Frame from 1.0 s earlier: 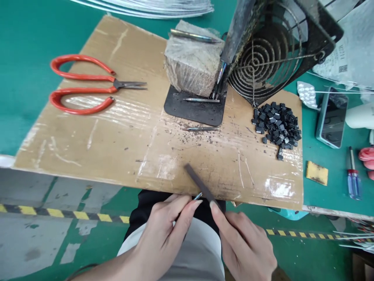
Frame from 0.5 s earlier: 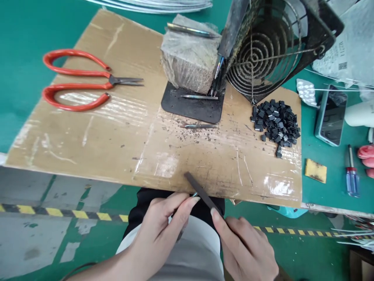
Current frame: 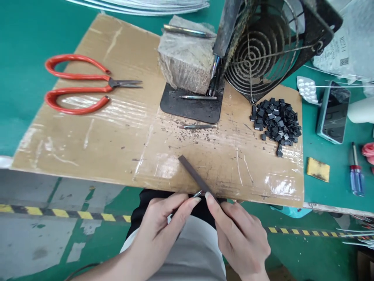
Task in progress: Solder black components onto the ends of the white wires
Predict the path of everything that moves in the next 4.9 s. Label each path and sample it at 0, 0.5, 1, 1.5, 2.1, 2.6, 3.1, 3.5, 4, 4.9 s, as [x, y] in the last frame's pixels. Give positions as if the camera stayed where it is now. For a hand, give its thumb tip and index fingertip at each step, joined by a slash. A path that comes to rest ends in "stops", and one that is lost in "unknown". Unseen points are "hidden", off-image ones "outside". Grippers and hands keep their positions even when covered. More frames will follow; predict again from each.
flat metal file: [196, 177] [204, 198] [195, 175] [201, 195] [194, 173] [205, 199] [201, 189] [197, 181] [200, 188] [199, 187]
right hand: [227, 218]/[207, 206] [230, 221]/[210, 211] [228, 217]/[206, 205] [232, 222]/[210, 211] [229, 218]/[207, 206] [236, 225]/[213, 214] [232, 223]/[212, 211] stops

